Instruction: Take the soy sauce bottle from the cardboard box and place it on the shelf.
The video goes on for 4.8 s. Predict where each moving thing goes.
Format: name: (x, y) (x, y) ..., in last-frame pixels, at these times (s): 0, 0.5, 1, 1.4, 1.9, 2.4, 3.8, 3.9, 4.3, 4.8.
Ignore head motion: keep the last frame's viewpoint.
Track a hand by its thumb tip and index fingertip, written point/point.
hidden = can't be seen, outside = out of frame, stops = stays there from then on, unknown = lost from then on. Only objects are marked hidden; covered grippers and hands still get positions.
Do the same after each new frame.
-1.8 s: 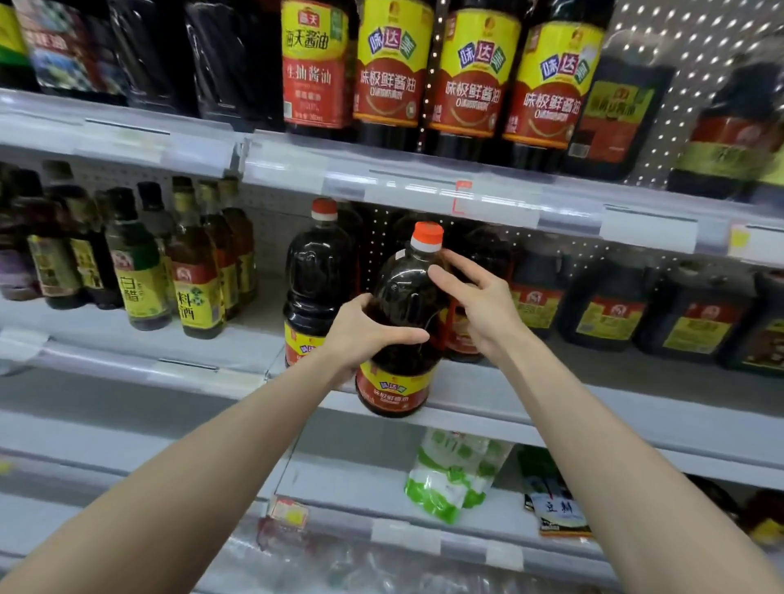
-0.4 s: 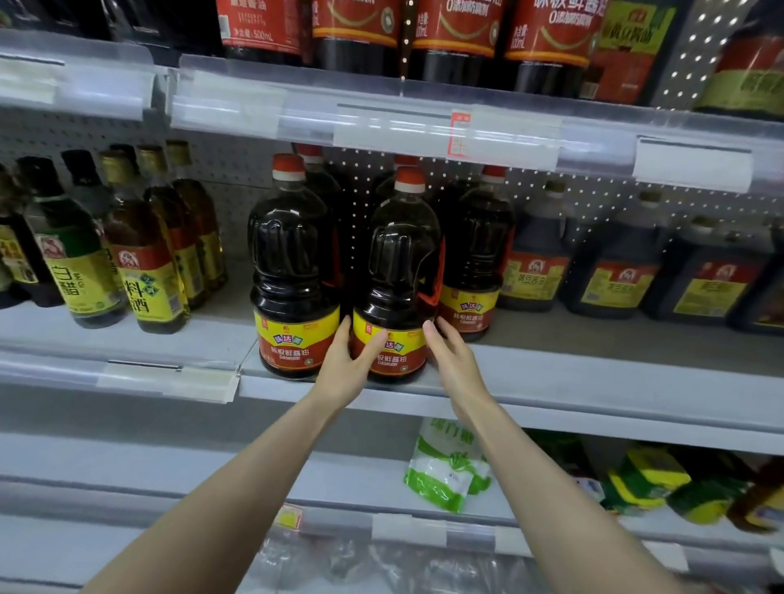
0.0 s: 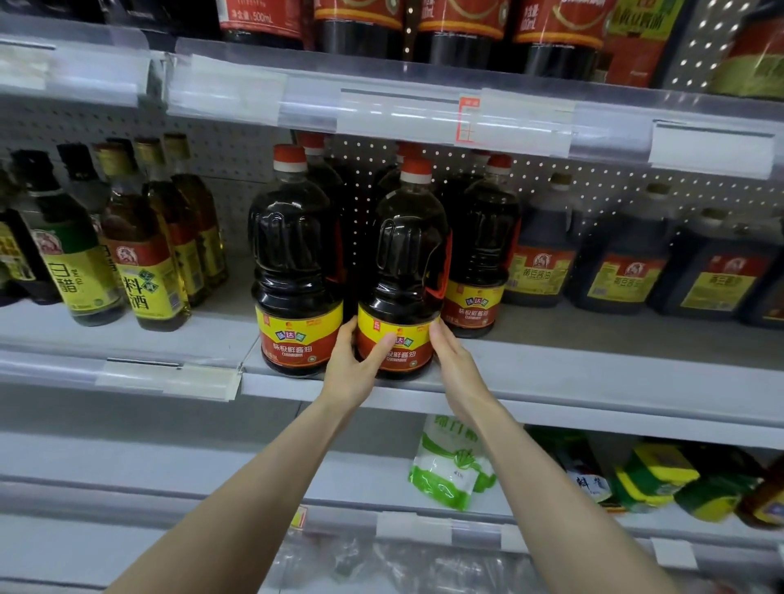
red-capped soy sauce bottle: hidden hidden hidden hidden outside outside outside outside outside (558, 536)
left hand: (393, 334)/(372, 309) (396, 350)/(373, 314) (396, 350)/(367, 317) (393, 351)/(366, 326) (374, 472)/(354, 454) outside outside outside outside (528, 574)/(521, 459)
right hand: (426, 322)/(424, 306) (428, 325)/(426, 315) (431, 323)/(428, 312) (439, 339)/(438, 328) (421, 466)/(417, 467) outside outside outside outside (574, 464)/(553, 443)

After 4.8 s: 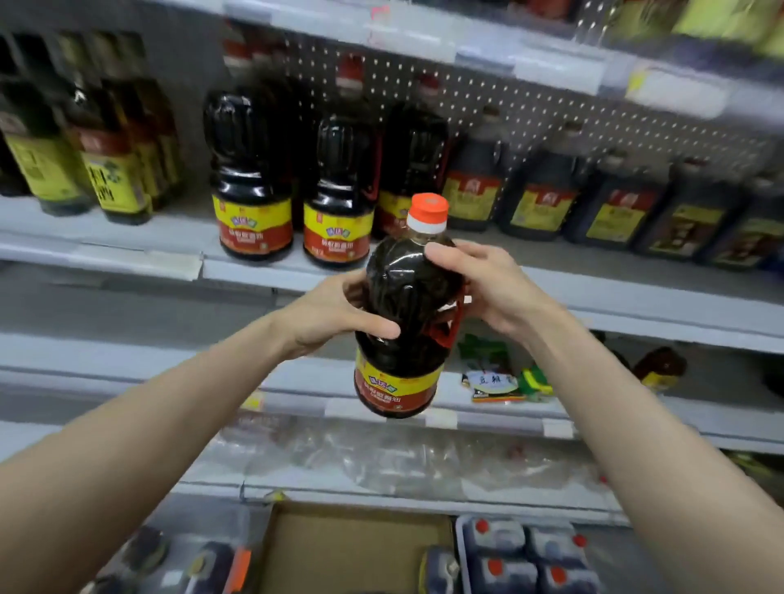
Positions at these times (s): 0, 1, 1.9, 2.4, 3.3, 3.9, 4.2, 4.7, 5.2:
red-capped soy sauce bottle: (410, 312) (429, 188) (424, 185) stops
left hand: (393, 341)/(404, 288) (439, 191)/(421, 172) (407, 238)/(383, 210) (408, 256)/(386, 237) (406, 256)/(385, 238) (405, 256)/(383, 239) (404, 256)/(383, 240) (402, 254)/(379, 240) (442, 280)/(425, 268)
right hand: (417, 258)/(415, 261) (449, 134)/(449, 124) (443, 199)/(454, 200) (428, 247)/(433, 235) (430, 240)/(435, 231) (430, 243)/(432, 237) (431, 242)/(431, 238) (437, 248)/(450, 247) (494, 279)/(499, 277)

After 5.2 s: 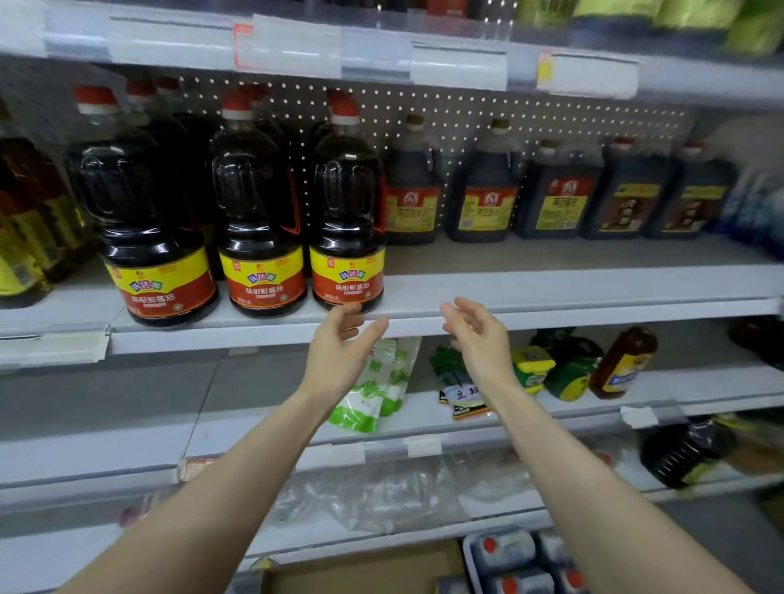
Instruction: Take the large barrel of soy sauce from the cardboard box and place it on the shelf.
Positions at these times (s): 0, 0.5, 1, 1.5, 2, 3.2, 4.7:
gold-capped soy sauce jug: (451, 585) (451, 585) (451, 585) (451, 585) outside (573, 317) (460, 229)
left hand: (384, 315)/(365, 303) (485, 343)/(463, 336) (462, 525)/(451, 532) outside outside (574, 349)/(516, 291) (450, 243)/(422, 214)
right hand: (442, 302)/(448, 297) (521, 343)/(518, 338) (496, 518)/(496, 519) outside (452, 578)/(459, 591) (588, 212)/(607, 247) (481, 223)/(481, 215)

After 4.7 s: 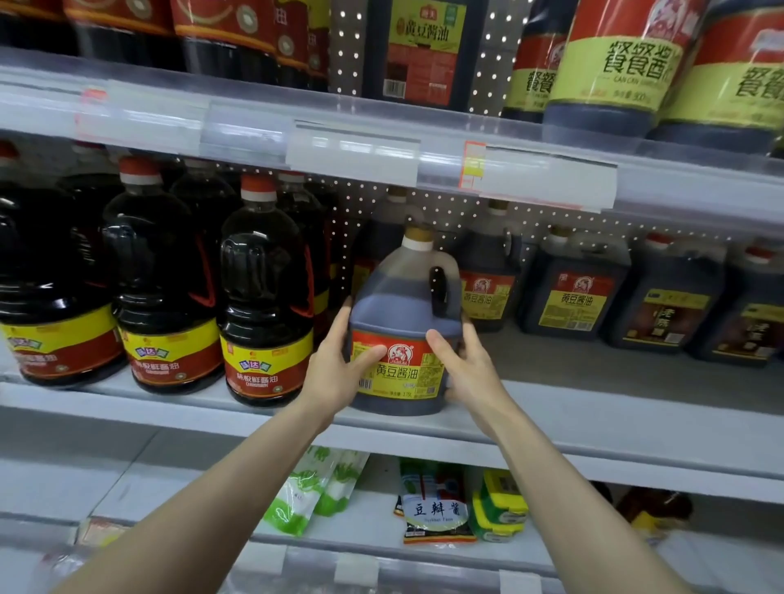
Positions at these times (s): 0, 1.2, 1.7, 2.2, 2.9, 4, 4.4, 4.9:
gold-capped soy sauce jug: (404, 328) (392, 284) (392, 280) (392, 277) (380, 287) stops
left hand: (384, 344)/(363, 303) (375, 292)/(343, 274) (372, 288)/(341, 269) (374, 319)/(354, 296) (337, 550)/(325, 534) outside outside outside
right hand: (424, 327)/(440, 312) (407, 281)/(431, 268) (404, 277)/(428, 264) (404, 308)/(426, 288) (373, 532)/(377, 522) outside outside outside

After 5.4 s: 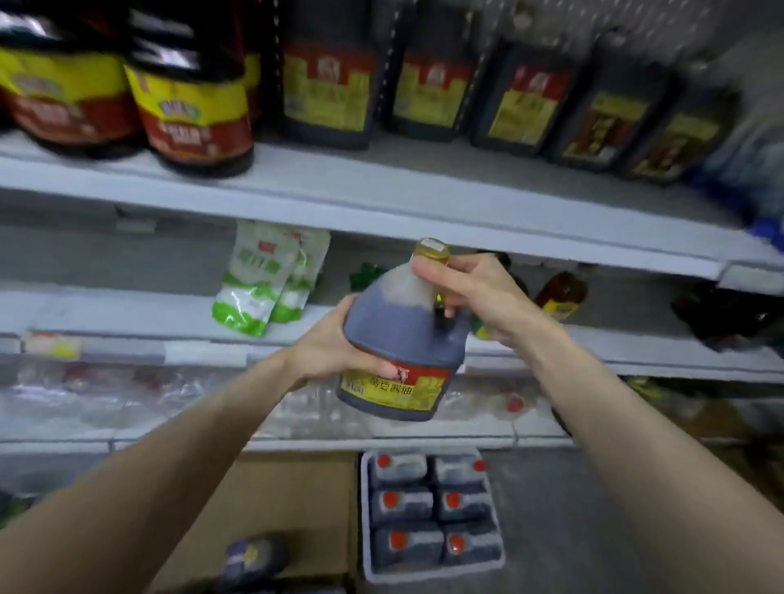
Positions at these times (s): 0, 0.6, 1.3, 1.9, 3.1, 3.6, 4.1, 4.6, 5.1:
gold-capped soy sauce jug: (402, 340) (510, 40) (490, 58) (471, 81) (453, 80) (450, 78) (453, 73) (461, 54) (461, 54)
left hand: (394, 378)/(379, 304) (480, 143)/(432, 82) (468, 111)/(429, 64) (441, 113)/(406, 70) (439, 93)/(407, 60) (436, 90)/(409, 59) (434, 100)/(414, 89) (337, 188)/(323, 180) (198, 412)/(191, 409)
right hand: (404, 265)/(412, 288) outside (486, 8)/outside (477, 75)/(499, 69) (466, 65)/(489, 62) (473, 54)/(483, 57) (469, 82)/(492, 67) (379, 173)/(384, 166) (248, 399)/(252, 392)

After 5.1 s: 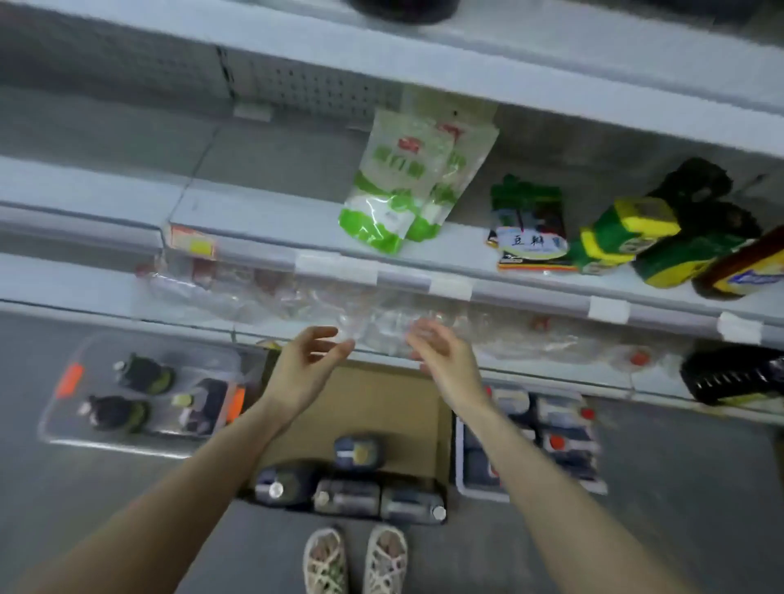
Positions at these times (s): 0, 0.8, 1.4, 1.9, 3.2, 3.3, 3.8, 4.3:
gold-capped soy sauce jug: (358, 452) (354, 447) (355, 423) (363, 411) hidden hidden hidden hidden
left hand: (356, 342)/(342, 333) (341, 453)/(340, 446) (348, 407)/(348, 415) (355, 379)/(355, 397) unknown
right hand: (405, 333)/(408, 325) (354, 455)/(369, 438) (362, 399)/(366, 393) (377, 375)/(373, 381) unknown

